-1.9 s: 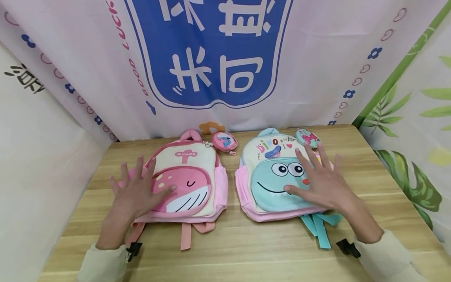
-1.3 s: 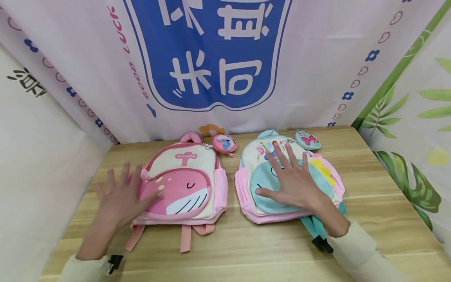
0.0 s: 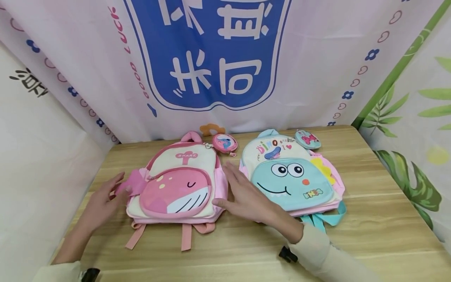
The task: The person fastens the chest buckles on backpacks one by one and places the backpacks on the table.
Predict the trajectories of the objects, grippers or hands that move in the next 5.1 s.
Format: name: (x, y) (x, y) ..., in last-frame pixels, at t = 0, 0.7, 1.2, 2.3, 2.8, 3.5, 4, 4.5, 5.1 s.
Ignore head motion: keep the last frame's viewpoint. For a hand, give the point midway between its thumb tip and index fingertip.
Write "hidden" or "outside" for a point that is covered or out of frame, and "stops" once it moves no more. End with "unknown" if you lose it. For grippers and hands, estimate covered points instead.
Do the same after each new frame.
pink whale backpack: (179, 183) (179, 183) (179, 182) (166, 177) (163, 173) (161, 169) (161, 166) stops
left hand: (121, 179) (128, 183) (128, 185) (110, 164) (110, 154) (116, 144) (123, 138) (128, 132) (140, 127)
right hand: (212, 182) (208, 184) (205, 189) (197, 188) (195, 187) (192, 187) (189, 187) (185, 189) (181, 190)

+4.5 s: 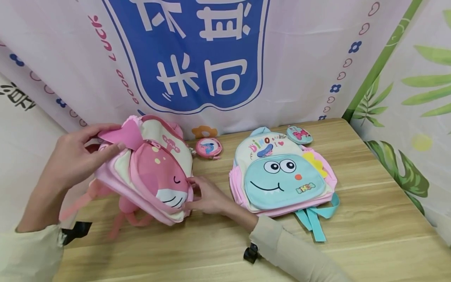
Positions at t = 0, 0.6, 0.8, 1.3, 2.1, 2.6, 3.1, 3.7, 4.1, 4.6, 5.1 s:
pink whale backpack: (149, 169) (149, 168) (150, 167) (152, 168) (157, 169) (162, 170) (170, 171) (179, 171) (186, 170) (197, 168) (197, 171)
left hand: (116, 138) (127, 133) (131, 132) (132, 133) (138, 139) (147, 140) (158, 142) (166, 148) (154, 151) (146, 166) (154, 183)
right hand: (178, 192) (174, 194) (174, 194) (175, 194) (181, 193) (183, 172) (176, 144) (179, 140) (190, 138) (209, 139) (217, 146)

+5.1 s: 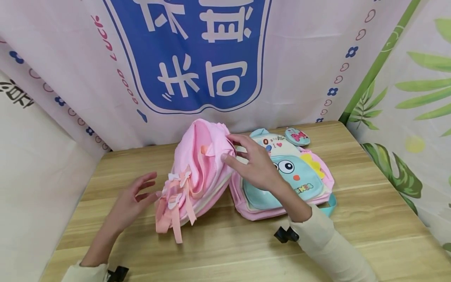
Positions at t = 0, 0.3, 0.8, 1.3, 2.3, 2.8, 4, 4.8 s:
pink whale backpack: (198, 170) (195, 172) (189, 176) (181, 181) (176, 183) stops
left hand: (153, 182) (153, 189) (145, 192) (135, 192) (129, 189) (131, 191) (136, 190) (137, 198)
right hand: (218, 146) (218, 152) (217, 166) (211, 178) (207, 193) (207, 194) (172, 189) (158, 193)

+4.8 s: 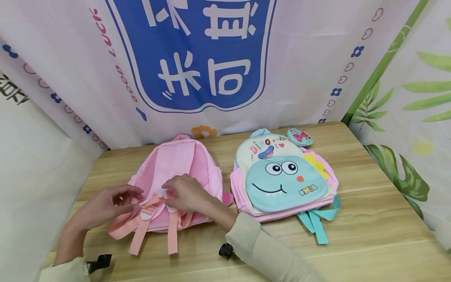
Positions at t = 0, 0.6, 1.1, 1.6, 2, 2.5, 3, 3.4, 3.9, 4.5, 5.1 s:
left hand: (136, 199) (138, 204) (139, 198) (142, 194) (153, 196) (154, 196) (154, 196) (152, 195) (155, 194) (158, 195) (159, 196)
right hand: (158, 194) (158, 194) (167, 192) (173, 188) (175, 193) (175, 194) (175, 193) (174, 192) stops

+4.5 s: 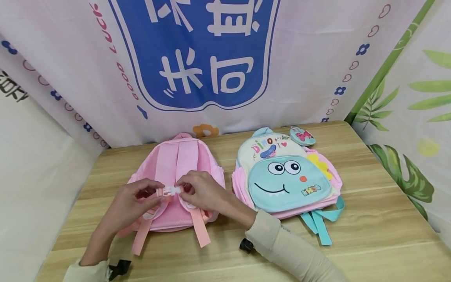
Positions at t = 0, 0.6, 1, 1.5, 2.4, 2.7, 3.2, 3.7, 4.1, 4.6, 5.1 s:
left hand: (159, 194) (160, 195) (163, 196) (159, 193) (160, 191) (161, 191) (162, 190) (164, 191) (166, 194) (166, 195) (168, 191)

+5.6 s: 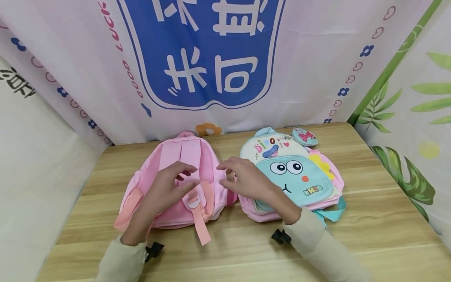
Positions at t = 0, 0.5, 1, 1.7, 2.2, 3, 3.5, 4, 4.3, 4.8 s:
blue dinosaur backpack: (288, 174) (288, 174) (288, 174) (288, 174) (288, 174) (287, 175) (286, 175) (284, 173) (279, 171) (273, 170)
left hand: (191, 177) (218, 171) (239, 168) (248, 170) (244, 169) (247, 175) (244, 176) (238, 169) (234, 162) (226, 154)
right hand: (212, 175) (245, 160) (275, 152) (306, 154) (312, 156) (311, 164) (308, 167) (306, 168) (301, 170) (294, 171)

